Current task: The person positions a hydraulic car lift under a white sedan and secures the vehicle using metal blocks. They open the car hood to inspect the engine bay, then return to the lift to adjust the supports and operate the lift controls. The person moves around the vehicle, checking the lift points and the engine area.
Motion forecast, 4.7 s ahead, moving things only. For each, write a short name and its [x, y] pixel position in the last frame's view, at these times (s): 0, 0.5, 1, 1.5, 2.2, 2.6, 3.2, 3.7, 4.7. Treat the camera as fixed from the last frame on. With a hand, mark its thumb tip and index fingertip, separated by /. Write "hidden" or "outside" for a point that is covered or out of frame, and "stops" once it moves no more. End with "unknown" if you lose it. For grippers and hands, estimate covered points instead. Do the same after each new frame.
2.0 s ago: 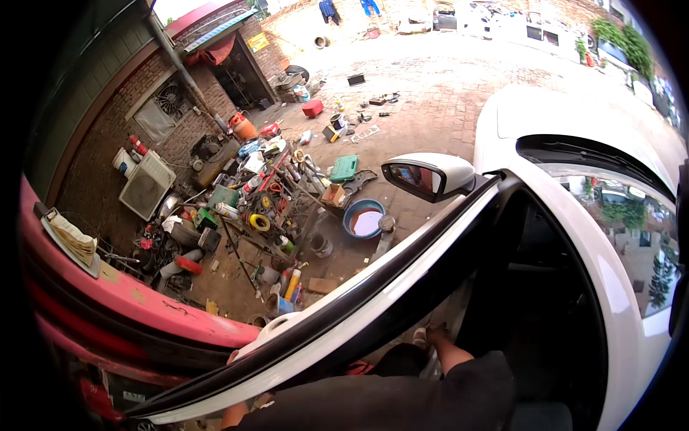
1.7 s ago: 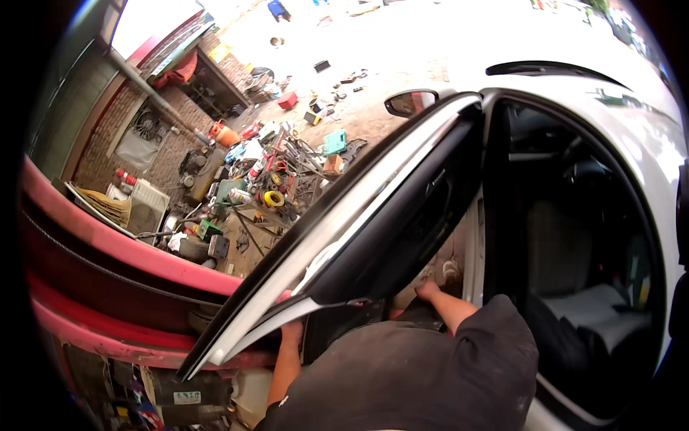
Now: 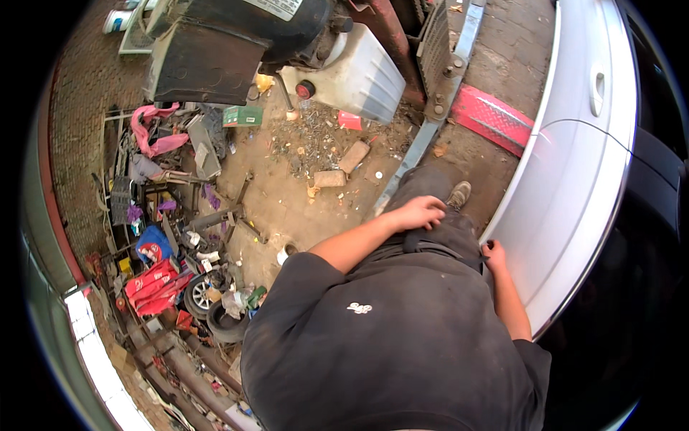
left hand: [442, 214]/[444, 209] [335, 178]/[339, 176] [303, 174]/[307, 175] [320, 178]/[322, 177] [311, 206]/[313, 204] [325, 252]/[327, 247] [326, 260]/[327, 253] [328, 257]/[328, 252] [333, 251]/[333, 246]
right hand: [483, 243]/[489, 242] [440, 269]/[445, 273] [354, 303]/[358, 306] [341, 301]/[343, 303] [375, 315]/[379, 316] [398, 354]/[403, 353] [411, 368]/[415, 367] [412, 367]/[414, 366] [396, 362]/[400, 362]

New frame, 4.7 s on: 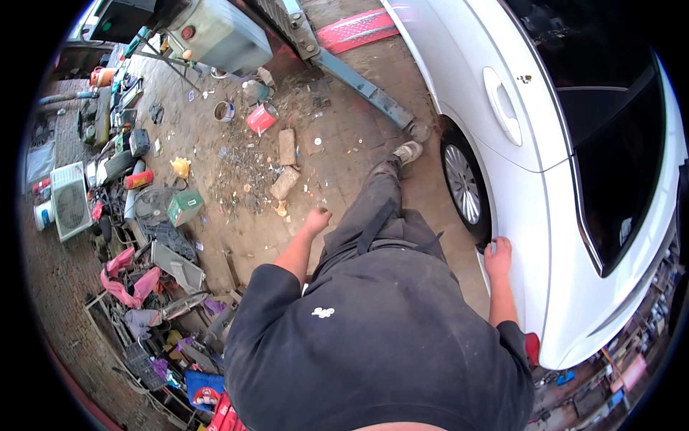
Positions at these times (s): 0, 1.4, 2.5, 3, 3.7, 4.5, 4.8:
blue steel lift arm: [368, 93] [368, 93] [374, 74] [410, 87] [422, 78] stops
left hand: [330, 212]/[328, 212] [340, 181]/[339, 182] [409, 105]/[397, 99] [408, 102]/[400, 91] [422, 104]/[419, 97] [427, 113]/[429, 110] [426, 111]/[430, 109]
right hand: [491, 246]/[495, 242] [470, 178]/[472, 173] [504, 192]/[521, 190] [503, 184]/[524, 184] [504, 185]/[527, 185] stops

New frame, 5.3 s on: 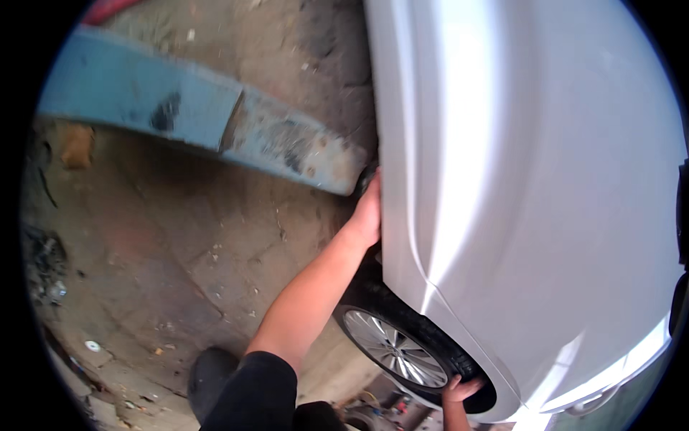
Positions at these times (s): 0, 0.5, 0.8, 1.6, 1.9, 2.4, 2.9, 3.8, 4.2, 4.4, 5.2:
blue steel lift arm: [215, 113] [172, 102] [128, 99] [128, 99] hidden hidden hidden hidden hidden hidden hidden
left hand: [385, 171]/[408, 175] [307, 169]/[331, 180] [233, 246]/[233, 251] unknown
right hand: [455, 375]/[484, 371] [437, 357]/[460, 350] [422, 355]/[440, 343] unknown

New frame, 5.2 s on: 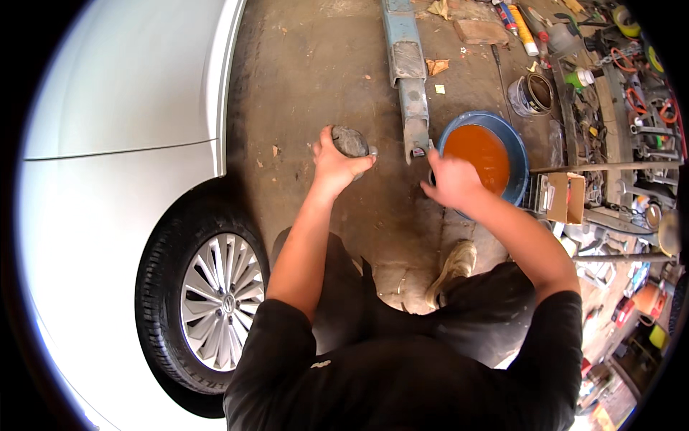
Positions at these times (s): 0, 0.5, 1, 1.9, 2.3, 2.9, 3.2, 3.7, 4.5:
round lift pad with threaded stem: [349, 142] [419, 161] [417, 172] [422, 191] [423, 191] [432, 192] [422, 197] [416, 194] [412, 194]
dark metal extension cylinder: [433, 178] [431, 234] stops
left hand: [372, 159]/[329, 128] [407, 159]/[427, 134] [413, 187]/[425, 140] [401, 206]/[423, 150] [407, 208]/[426, 149] [415, 215]/[430, 148] [414, 219]/[431, 148] [407, 215]/[422, 143] [403, 221]/[414, 142]
right hand: [429, 187]/[439, 166] [453, 186]/[428, 207] [422, 203]/[437, 172] [424, 208]/[434, 193] [428, 203]/[436, 188] [443, 216]/[451, 191] [442, 217]/[452, 196] [442, 212]/[446, 194] [431, 230]/[450, 180]

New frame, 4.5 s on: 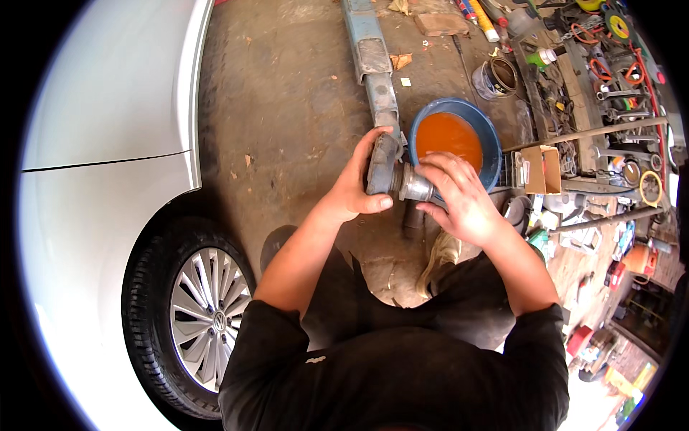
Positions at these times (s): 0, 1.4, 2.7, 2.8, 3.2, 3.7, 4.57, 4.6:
round lift pad with threaded stem: [394, 176] [384, 167] [375, 162] [376, 164] [373, 168] [379, 158] [392, 168] [392, 169]
left hand: [389, 204]/[388, 128] [378, 189]/[378, 118] [366, 176]/[375, 116] [366, 183]/[376, 119] [369, 183]/[373, 122] [364, 155]/[373, 122] [378, 154]/[401, 162] [377, 154]/[400, 163]
right hand: [418, 211]/[429, 159] [425, 173]/[413, 175] [415, 192]/[418, 153] [407, 199]/[407, 166] [414, 183]/[411, 179] [424, 163]/[418, 148] [394, 175]/[402, 160] [394, 175]/[401, 160]

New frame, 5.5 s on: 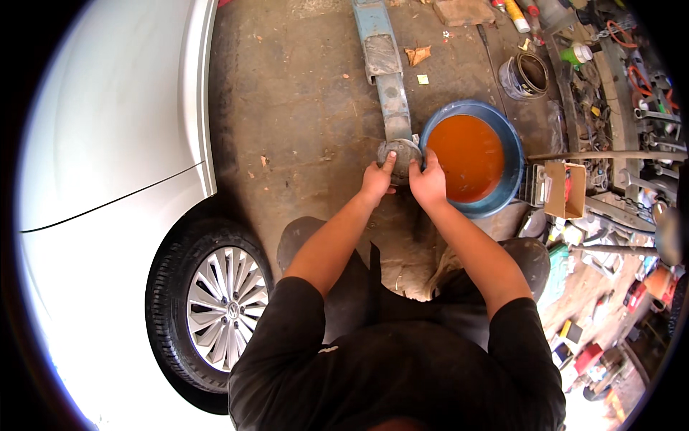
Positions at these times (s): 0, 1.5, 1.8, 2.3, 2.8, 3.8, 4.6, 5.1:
blue steel lift arm: [381, 52] [287, 41] [240, 45] [267, 36] [266, 62] [237, 102] [244, 101] [238, 114]
round lift pad with threaded stem: [399, 157] [237, 138] [237, 138] [237, 138] [237, 138] hidden hidden hidden
left hand: [394, 151]/[391, 166] [275, 172]/[272, 177] [163, 272]/[146, 262] [90, 331]/[67, 339] unknown
right hand: [415, 162]/[428, 148] [344, 190]/[350, 180] [280, 175]/[285, 171] [252, 148]/[255, 149] [235, 139]/[236, 136] [225, 139]/[230, 138] [228, 146]/[231, 144] [224, 162]/[227, 160]

